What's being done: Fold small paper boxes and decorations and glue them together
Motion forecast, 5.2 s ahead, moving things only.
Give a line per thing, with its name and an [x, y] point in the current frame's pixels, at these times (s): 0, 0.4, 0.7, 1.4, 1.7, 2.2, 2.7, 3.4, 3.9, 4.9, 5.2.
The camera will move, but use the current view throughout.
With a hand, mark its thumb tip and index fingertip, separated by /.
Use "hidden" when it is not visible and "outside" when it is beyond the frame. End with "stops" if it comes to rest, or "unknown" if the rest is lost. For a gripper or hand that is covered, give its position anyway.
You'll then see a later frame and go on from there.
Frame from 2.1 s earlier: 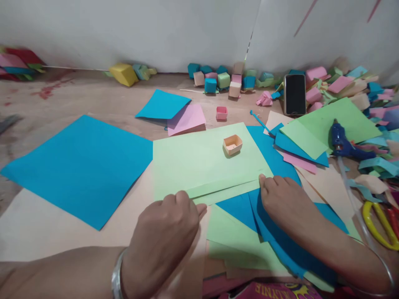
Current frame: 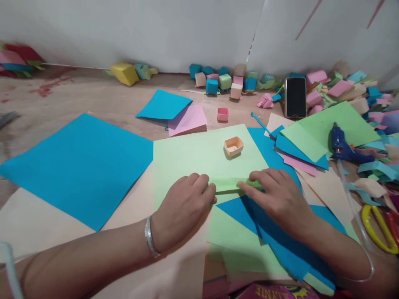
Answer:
left hand: [210, 194]/[207, 198] [212, 198]/[210, 203] [213, 197]/[211, 204] [218, 191]/[213, 195] [220, 190]/[214, 195] [223, 188]/[214, 191] stops
right hand: [252, 189]/[242, 184] [250, 197]/[251, 202] [250, 194]/[247, 197] [245, 188]/[254, 192] [246, 187]/[258, 190] [247, 187]/[258, 190] [262, 185]/[265, 190] [262, 183]/[268, 189] [262, 186]/[261, 191] [294, 200]/[289, 209] [286, 204]/[265, 190]

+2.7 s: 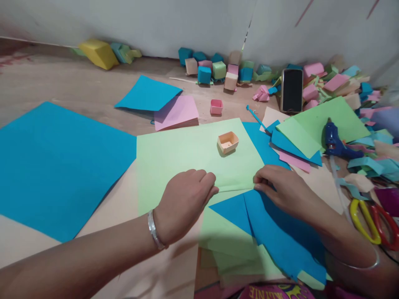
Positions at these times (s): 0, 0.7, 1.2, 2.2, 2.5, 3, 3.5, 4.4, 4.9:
left hand: [215, 188]/[206, 193] [216, 188]/[205, 193] [216, 187]/[205, 193] [217, 188]/[205, 193] [217, 187]/[206, 192] [217, 187]/[206, 192] [224, 190]/[207, 190] [197, 194]/[178, 199] [178, 183]/[162, 192]
right hand: [256, 184]/[260, 188] [257, 181]/[263, 187] [257, 185]/[256, 190] [289, 199]/[284, 208] [280, 203]/[259, 189] [241, 203]/[226, 192] [244, 201]/[230, 191] [248, 202]/[231, 192] [253, 204]/[231, 193]

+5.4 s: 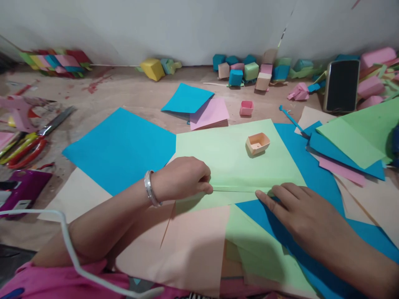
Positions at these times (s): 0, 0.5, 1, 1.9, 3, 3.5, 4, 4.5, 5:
light green paper strip: [244, 184] [244, 184] [244, 184] [244, 183] [269, 196] [285, 192] [253, 175] [252, 170] [251, 172]
left hand: [212, 189]/[201, 191] [205, 187]/[194, 190] [224, 200]/[200, 184] [213, 181]/[198, 167] [260, 202]/[253, 209] [233, 182]/[235, 186] [220, 170]/[220, 175] [222, 190]/[217, 177] [219, 178]/[218, 181]
right hand: [283, 208]/[258, 193] [284, 209]/[258, 194] [283, 209]/[258, 194] [283, 207]/[259, 193] [263, 222]/[259, 187] [278, 197]/[282, 187] [290, 180]/[279, 171] [290, 174]/[279, 174] [288, 175]/[283, 175]

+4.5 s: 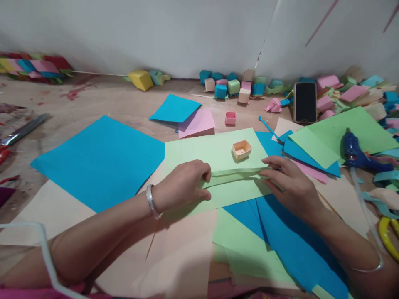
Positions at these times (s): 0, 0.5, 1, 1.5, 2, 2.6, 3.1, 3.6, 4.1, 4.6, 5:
light green paper strip: [237, 174] [236, 176] [236, 177] [236, 180] [235, 182] [235, 183] [235, 186] [234, 187] [232, 187] stops
left hand: [210, 196]/[205, 183] [207, 183]/[206, 187] [204, 184]/[206, 191] [212, 185]/[211, 190] [218, 183]/[214, 189] [217, 182]/[217, 190] [219, 187]/[228, 190] [217, 190]/[226, 190] [216, 188]/[227, 190] [217, 192]/[231, 196] [225, 197]/[227, 199]
right hand: [268, 177]/[260, 177] [268, 178]/[263, 178] [269, 177]/[264, 181] [258, 182]/[255, 184] [251, 184]/[252, 188] [250, 182]/[255, 188] [246, 185]/[257, 190] [256, 185]/[259, 189] [261, 185]/[266, 192] [260, 186]/[267, 189] [266, 184]/[267, 190]

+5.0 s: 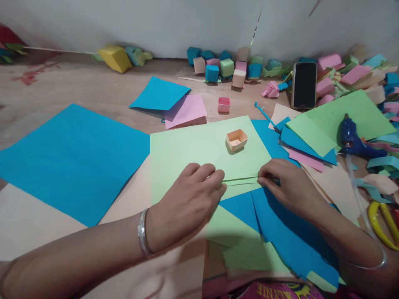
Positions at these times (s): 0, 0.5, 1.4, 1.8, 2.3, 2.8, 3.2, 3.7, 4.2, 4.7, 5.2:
light green paper strip: [224, 183] [221, 183] [221, 184] [220, 184] [221, 185] [223, 184] [222, 186] [222, 186] [220, 188] stops
left hand: [219, 194]/[221, 194] [222, 201]/[222, 200] [232, 214]/[231, 191] [228, 213]/[235, 188] [220, 206]/[224, 188] [206, 188]/[195, 192] [207, 185]/[194, 192] [207, 186]/[188, 192] [197, 191]/[178, 194] [182, 194]/[152, 187] [184, 171]/[183, 177]
right hand: [262, 176]/[262, 182] [265, 201]/[249, 186] [278, 199]/[262, 187] [259, 198]/[244, 184] [259, 198]/[243, 182] [263, 198]/[244, 183] [242, 201]/[224, 189] [239, 198]/[221, 187] [242, 199]/[222, 188] stops

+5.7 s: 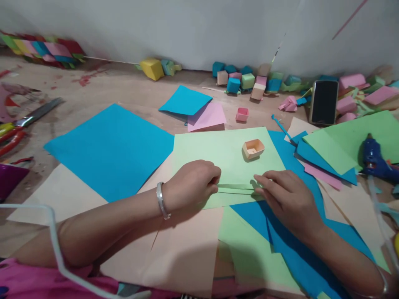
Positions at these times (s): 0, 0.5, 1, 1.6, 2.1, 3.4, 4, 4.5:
left hand: [213, 186]/[210, 189] [215, 186]/[212, 195] [222, 198]/[214, 200] [224, 186]/[224, 191] [230, 186]/[222, 189] [212, 181]/[216, 188] [211, 180]/[217, 188] [217, 178]/[219, 184]
right hand: [261, 189]/[255, 180] [263, 192]/[259, 196] [265, 198]/[258, 195] [259, 197]/[250, 189] [276, 191]/[267, 184] [274, 184]/[270, 187] [271, 180]/[271, 185] [261, 192]/[248, 184]

